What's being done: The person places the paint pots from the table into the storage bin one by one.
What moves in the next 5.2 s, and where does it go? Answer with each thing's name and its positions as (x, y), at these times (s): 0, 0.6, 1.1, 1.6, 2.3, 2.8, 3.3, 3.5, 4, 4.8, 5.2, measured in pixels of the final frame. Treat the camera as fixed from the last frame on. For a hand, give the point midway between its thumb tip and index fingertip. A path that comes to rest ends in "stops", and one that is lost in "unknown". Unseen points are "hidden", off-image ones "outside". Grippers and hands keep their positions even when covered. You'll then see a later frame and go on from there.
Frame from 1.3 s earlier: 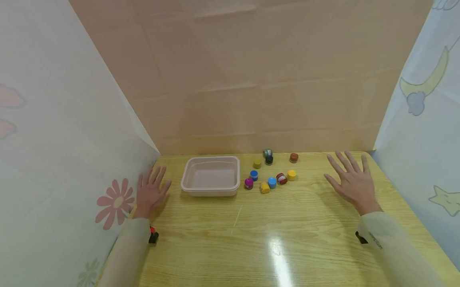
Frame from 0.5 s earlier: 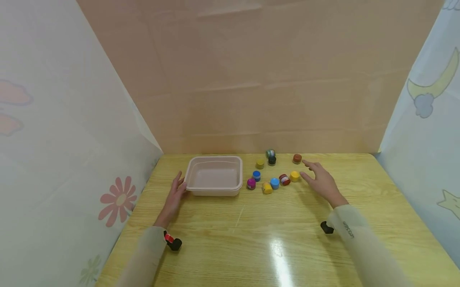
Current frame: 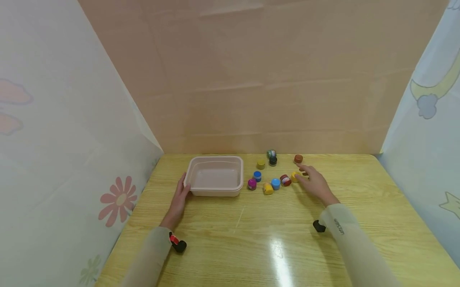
yellow paint pot: (295, 176) (295, 175) (296, 175) (296, 175) (298, 174) (301, 167) (300, 160) (302, 158) (303, 158) (292, 156) (280, 155)
right hand: (301, 171) (300, 174) (300, 175) (299, 176) (302, 175) (306, 167) (306, 157) (306, 155) (305, 156) (295, 155) (285, 154)

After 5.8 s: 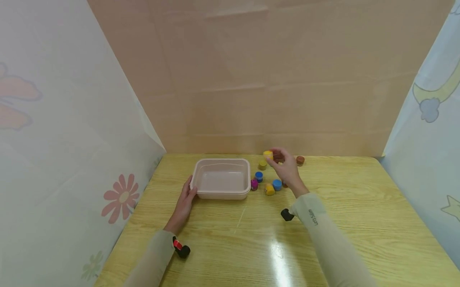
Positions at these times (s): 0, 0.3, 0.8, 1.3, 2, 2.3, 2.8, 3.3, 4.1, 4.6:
pink plastic storage bin: (221, 178) (223, 179) (225, 180) (228, 182) stops
yellow paint pot: (268, 155) (261, 155) (253, 157) (243, 159) (221, 165) (218, 171) (215, 177) stops
left hand: (195, 181) (196, 183) (199, 184) (203, 185) stops
right hand: (272, 154) (264, 155) (256, 156) (247, 157) (224, 164) (221, 171) (219, 178) (217, 180) (219, 177) (227, 169)

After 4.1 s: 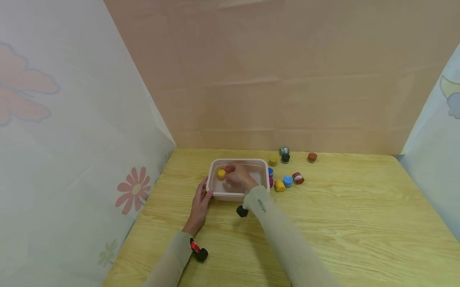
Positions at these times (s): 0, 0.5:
right hand: (228, 173) (237, 165)

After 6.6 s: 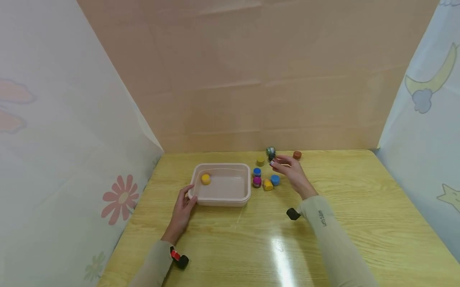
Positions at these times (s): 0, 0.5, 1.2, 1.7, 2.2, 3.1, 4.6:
dark red paint pot: (275, 163) (263, 161) (242, 163) (227, 168) (215, 176) (212, 183) (208, 187)
right hand: (279, 160) (265, 159) (244, 161) (229, 168) (215, 177) (210, 188) (250, 165)

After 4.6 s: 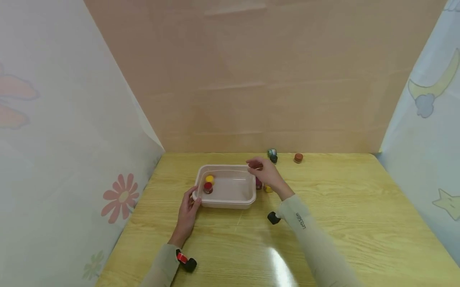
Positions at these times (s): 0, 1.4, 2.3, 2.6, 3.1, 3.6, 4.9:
light blue paint pot: hidden (276, 181) (281, 175) (283, 171) (284, 171) (285, 171) (275, 166)
right hand: (252, 167) (280, 179) (284, 173) (287, 169) (290, 168) (286, 169) (278, 164)

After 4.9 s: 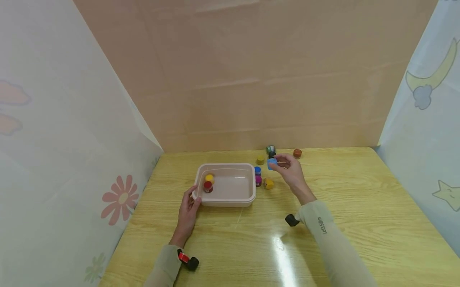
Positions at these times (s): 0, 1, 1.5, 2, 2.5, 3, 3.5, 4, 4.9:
light blue paint pot: (272, 163) (248, 167) (232, 173) (218, 181) (213, 183) (210, 188) (208, 191) stops
right hand: (276, 161) (250, 165) (233, 172) (222, 181) (216, 185) (211, 189) (209, 194) (208, 195) (219, 184)

